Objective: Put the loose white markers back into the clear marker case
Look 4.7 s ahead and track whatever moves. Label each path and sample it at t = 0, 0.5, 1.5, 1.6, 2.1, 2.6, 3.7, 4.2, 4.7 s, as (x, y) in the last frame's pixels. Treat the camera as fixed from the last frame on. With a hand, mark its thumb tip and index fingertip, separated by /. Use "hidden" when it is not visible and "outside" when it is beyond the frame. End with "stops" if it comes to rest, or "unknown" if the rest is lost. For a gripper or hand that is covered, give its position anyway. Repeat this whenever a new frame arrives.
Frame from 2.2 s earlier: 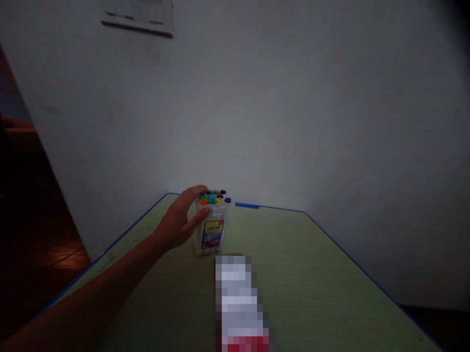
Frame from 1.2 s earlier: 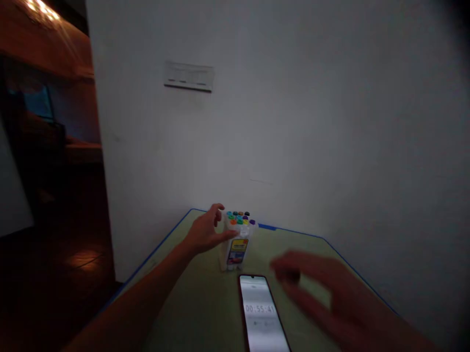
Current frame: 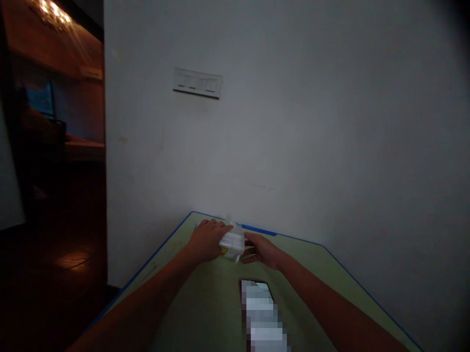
clear marker case: (226, 242) (232, 245) (219, 242) (218, 241) (211, 243) (209, 243) stops
bunch of white markers: (234, 241) (240, 244) (249, 251) (250, 250) (257, 253) (260, 258) (283, 259) stops
left hand: (223, 249)/(232, 229) (224, 251)/(232, 232) (213, 242)/(223, 224) (212, 242)/(222, 224) (207, 246)/(216, 226) (207, 248)/(216, 227) (206, 248)/(214, 227) stops
right hand: (243, 233)/(237, 239) (249, 253)/(239, 239) (264, 267)/(256, 253) (266, 267)/(258, 255) (278, 269)/(271, 258) (259, 268)/(254, 243) (238, 253)/(232, 240) (237, 254)/(233, 244) (243, 252)/(238, 243)

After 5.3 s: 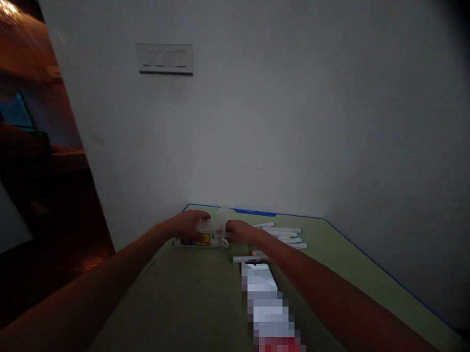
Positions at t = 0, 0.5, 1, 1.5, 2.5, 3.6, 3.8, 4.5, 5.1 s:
clear marker case: (202, 235) (203, 235) (197, 235) (187, 233) (215, 206) (218, 201) stops
white marker with purple ends: hidden hidden hidden hidden hidden (246, 229) (250, 225) (257, 223) (257, 221)
left hand: (202, 241)/(209, 217) (202, 239)/(210, 218) (198, 239)/(206, 218) (189, 238)/(199, 216) (219, 209)/(212, 196) (231, 224)/(231, 215) (238, 225)/(239, 222) (236, 220)/(237, 216) (231, 216)/(230, 212)
right hand: (225, 242)/(219, 239) (222, 243)/(217, 241) (235, 246)/(234, 242) (239, 243)/(236, 240) (254, 240)/(251, 237) (259, 231)/(257, 231) (266, 229)/(262, 229) (281, 225)/(281, 234) (286, 224)/(283, 223)

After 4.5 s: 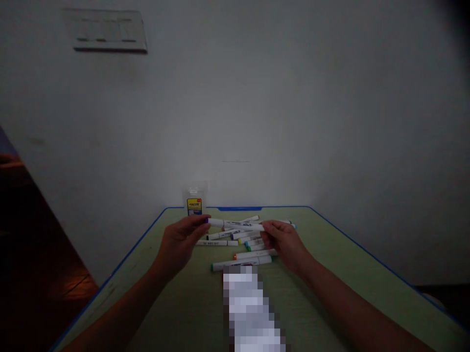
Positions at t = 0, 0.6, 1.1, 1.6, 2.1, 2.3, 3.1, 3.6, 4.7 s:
white marker with purple ends: (235, 225) (234, 223) (230, 221) (230, 229) (226, 249) (226, 249) (228, 246) stops
left hand: (208, 226)/(211, 220) (204, 220)/(204, 216) (202, 221)/(199, 212) (205, 221)/(205, 220) (215, 233)/(211, 240) (216, 233)/(211, 239) (214, 230)/(214, 233) (211, 226)/(207, 238) (212, 233)/(212, 232)
right hand: (261, 223)/(263, 234) (266, 223)/(264, 221) (264, 227)/(261, 220) (253, 241)/(250, 228) (234, 277)/(230, 254) (232, 279)/(232, 255) (230, 275)/(243, 257) (235, 269)/(228, 251) (237, 265)/(232, 256)

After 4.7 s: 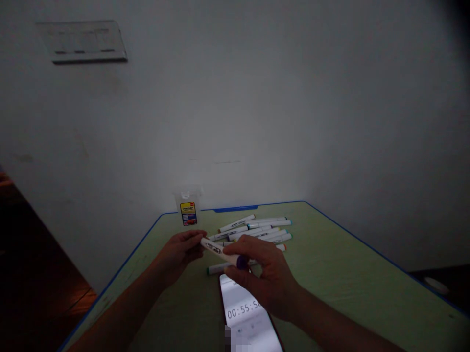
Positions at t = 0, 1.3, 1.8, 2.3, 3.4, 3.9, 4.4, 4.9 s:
white marker with purple ends: (222, 251) (217, 234) (223, 231) (218, 236) (213, 238) (209, 222) (208, 224) (204, 222)
white marker with dark ends: hidden hidden hidden hidden hidden hidden (264, 224) (248, 227)
left hand: (205, 236)/(206, 235) (194, 224)/(193, 225) (194, 225)/(198, 225) (205, 237)/(206, 233) (198, 226)/(198, 225) (191, 221)/(190, 221) (190, 221)/(189, 223) (187, 219)/(187, 222)
right hand: (226, 268)/(221, 259) (237, 246)/(226, 238) (248, 230)/(243, 232) (245, 231)/(243, 234) (234, 259)/(236, 263) (276, 226)/(269, 223) (263, 231)/(264, 233) (265, 226)/(264, 226)

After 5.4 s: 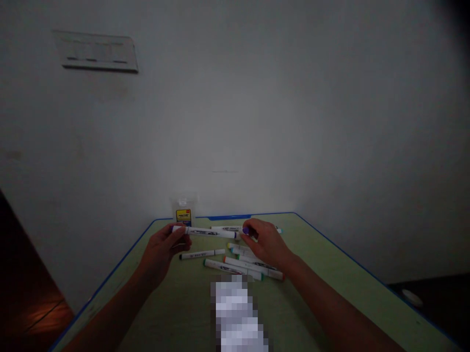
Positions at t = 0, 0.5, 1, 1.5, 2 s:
white marker with dark ends: (243, 233) (247, 232) (250, 231) (242, 229) (213, 232)
right hand: (243, 235)/(244, 234) (257, 236)/(251, 232) (262, 230)/(259, 232) (256, 229)/(253, 230) (231, 241)/(228, 239)

